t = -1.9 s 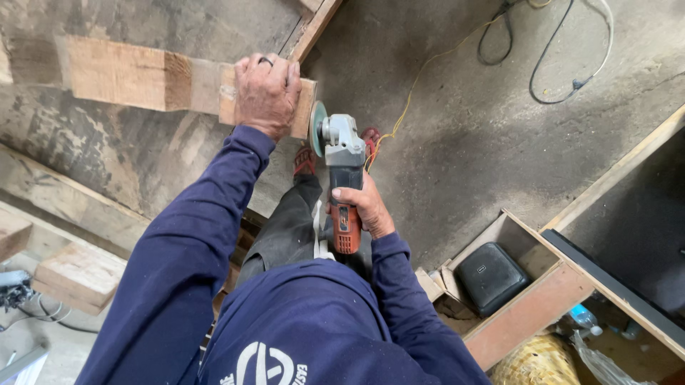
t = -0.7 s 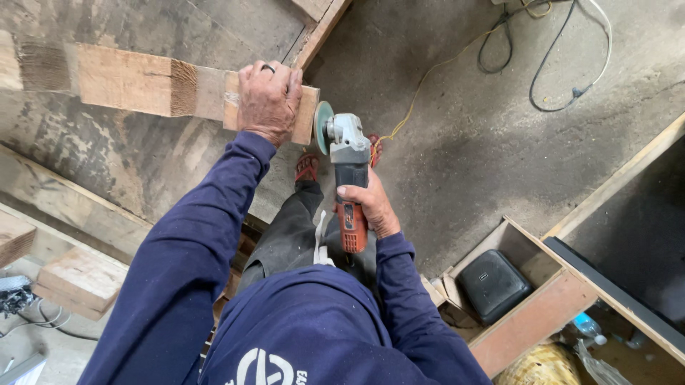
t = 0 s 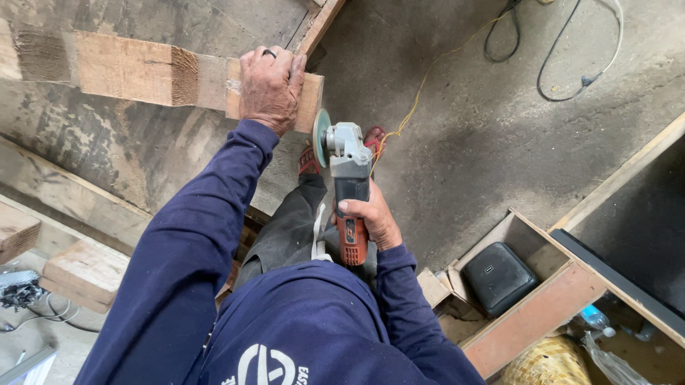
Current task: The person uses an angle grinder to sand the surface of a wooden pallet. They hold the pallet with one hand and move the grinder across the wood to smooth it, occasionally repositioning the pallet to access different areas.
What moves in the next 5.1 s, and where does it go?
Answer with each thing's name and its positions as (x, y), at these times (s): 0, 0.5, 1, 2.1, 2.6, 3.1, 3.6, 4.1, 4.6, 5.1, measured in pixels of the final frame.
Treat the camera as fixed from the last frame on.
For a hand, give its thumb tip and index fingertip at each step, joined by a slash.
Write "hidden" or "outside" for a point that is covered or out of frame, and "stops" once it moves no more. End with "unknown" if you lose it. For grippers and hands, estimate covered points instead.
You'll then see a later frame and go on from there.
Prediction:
orange and gray angle grinder: (351, 187) (352, 170) (356, 164) (356, 177) (349, 182) (348, 182) (353, 177) (354, 170) (353, 175) (353, 167)
right hand: (344, 203)/(342, 179) (346, 181)/(345, 163) (349, 175)/(348, 156) (349, 188)/(346, 168) (342, 196)/(340, 175) (343, 193)/(342, 180) (347, 188)/(344, 174) (350, 182)/(346, 170) (345, 188)/(344, 167) (344, 181)/(345, 161)

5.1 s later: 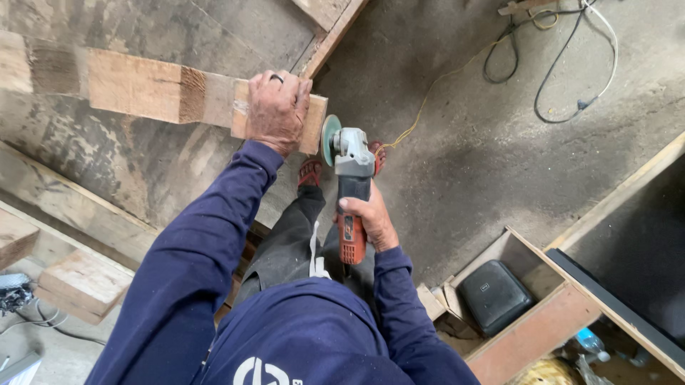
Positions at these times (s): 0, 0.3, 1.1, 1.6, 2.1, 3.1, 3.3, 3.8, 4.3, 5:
orange and gray angle grinder: (353, 188) (357, 175) (351, 188) (344, 203) (346, 208) (351, 189) (349, 197) (346, 201) (351, 189) (357, 197)
right hand: (344, 201)/(345, 181) (349, 185)/(350, 163) (343, 200)/(343, 184) (336, 214)/(337, 203) (341, 226)/(338, 204) (344, 203)/(346, 183) (340, 214)/(341, 191) (338, 216)/(340, 195) (344, 200)/(344, 184) (357, 202)/(349, 189)

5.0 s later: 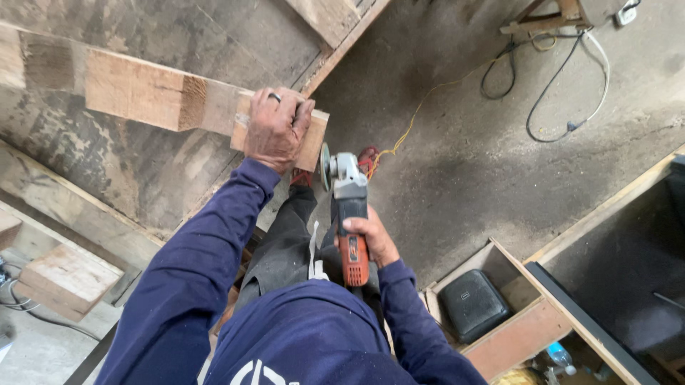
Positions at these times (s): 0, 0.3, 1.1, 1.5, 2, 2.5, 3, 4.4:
orange and gray angle grinder: (350, 210) (353, 185) (371, 205) (344, 197) (242, 169) (126, 123) (54, 54) (211, 91)
wooden pallet board with blocks: (146, 92) (142, 88) (131, 97) (110, 117) (77, 110) (104, 93) outside outside
left hand: (312, 100)/(301, 101) (309, 99)/(299, 100) (289, 95)/(281, 91) (285, 201)/(274, 187) (178, 148)/(138, 114) (155, 106)/(150, 45) (81, 48)/outside (187, 141)/(209, 95)
right hand: (350, 216)/(342, 200) (351, 199)/(344, 189) (366, 221)/(360, 211) (337, 220)/(331, 204) (235, 195)/(243, 175) (110, 145)/(139, 128) (38, 80)/(75, 71) (194, 105)/(216, 98)

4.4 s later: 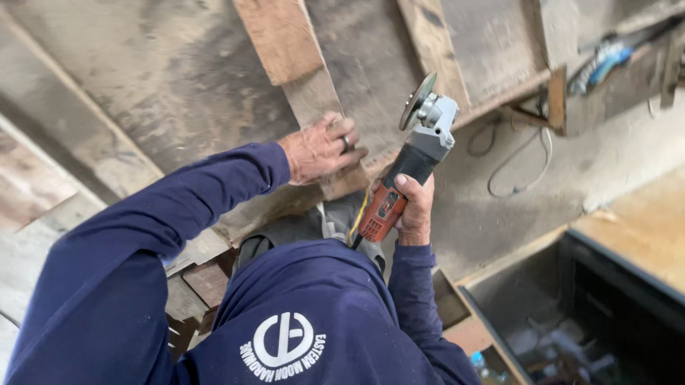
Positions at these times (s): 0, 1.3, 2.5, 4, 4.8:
orange and gray angle grinder: (408, 168) (419, 245) (399, 236) (411, 227) (413, 231)
wooden pallet board with blocks: (284, 43) (372, 75) (401, 98) (419, 99) (424, 101)
left hand: (320, 173)/(365, 148) (391, 183)/(437, 139) (444, 148)/(422, 141) (440, 148)/(420, 143) (445, 145)/(426, 141)
right hand: (402, 179)/(396, 166) (415, 251)/(402, 239) (399, 244)/(391, 224) (411, 236)/(400, 221) (414, 236)/(409, 214)

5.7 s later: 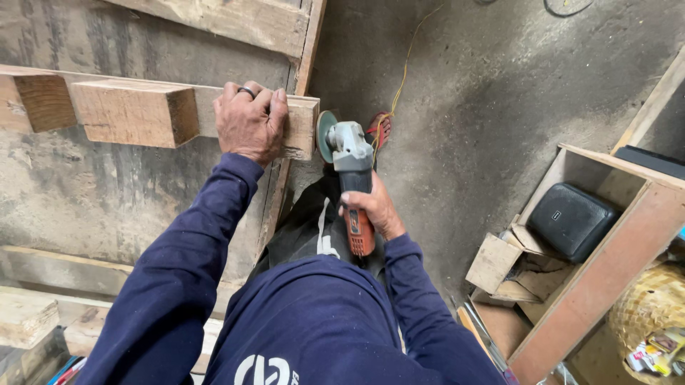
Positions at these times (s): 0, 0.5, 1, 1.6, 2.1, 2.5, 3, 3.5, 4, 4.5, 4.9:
orange and gray angle grinder: (355, 183) (353, 174) (356, 166) (354, 166) (354, 164) (353, 186) (351, 185) (354, 168) (353, 160) (354, 166) (356, 198)
right hand: (346, 193)/(346, 171) (345, 189)/(342, 165) (347, 179)/(348, 156) (348, 176)/(347, 160) (346, 175)/(344, 155) (345, 199)/(344, 176) (345, 201)/(343, 179) (345, 178)/(346, 159) (345, 172)/(345, 155) (343, 178)/(344, 156) (349, 212)/(345, 186)

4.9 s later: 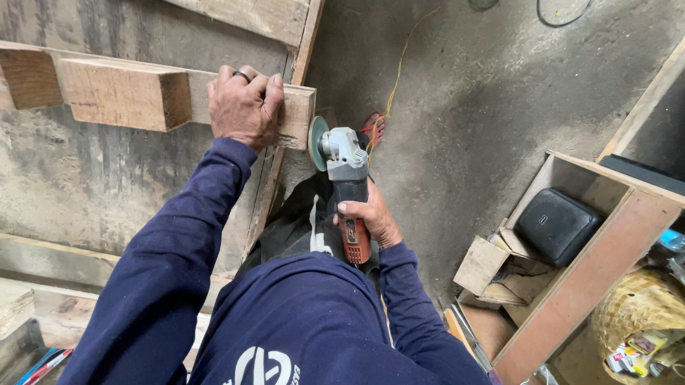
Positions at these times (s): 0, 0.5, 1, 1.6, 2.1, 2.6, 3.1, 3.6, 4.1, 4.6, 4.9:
orange and gray angle grinder: (350, 191) (346, 202) (340, 200) (345, 182) (346, 179) (347, 164) (353, 157) (348, 184) (349, 159) (346, 182) (360, 199)
wooden pallet board with blocks: (124, 93) (131, 105) (127, 96) (127, 95) (128, 98) (127, 92) (132, 94) (127, 90) (123, 89) (124, 96) (115, 110)
left hand: (279, 82)/(270, 93) (278, 81)/(268, 96) (281, 80)/(272, 92) (280, 78)/(271, 89) (282, 80)/(272, 90) (281, 79)/(273, 92) (281, 81)/(271, 93) (280, 79)/(272, 92) (280, 79)/(272, 92) (278, 85)/(269, 93) (252, 81)/(249, 71)
right hand: (342, 205)/(339, 180) (337, 212)/(336, 187) (332, 213)/(331, 194) (338, 192)/(338, 178) (336, 188)/(337, 171) (340, 177)/(339, 157) (345, 168)/(343, 151) (342, 197)/(339, 174) (343, 173)/(340, 157) (341, 193)/(337, 186) (353, 210)/(355, 191)

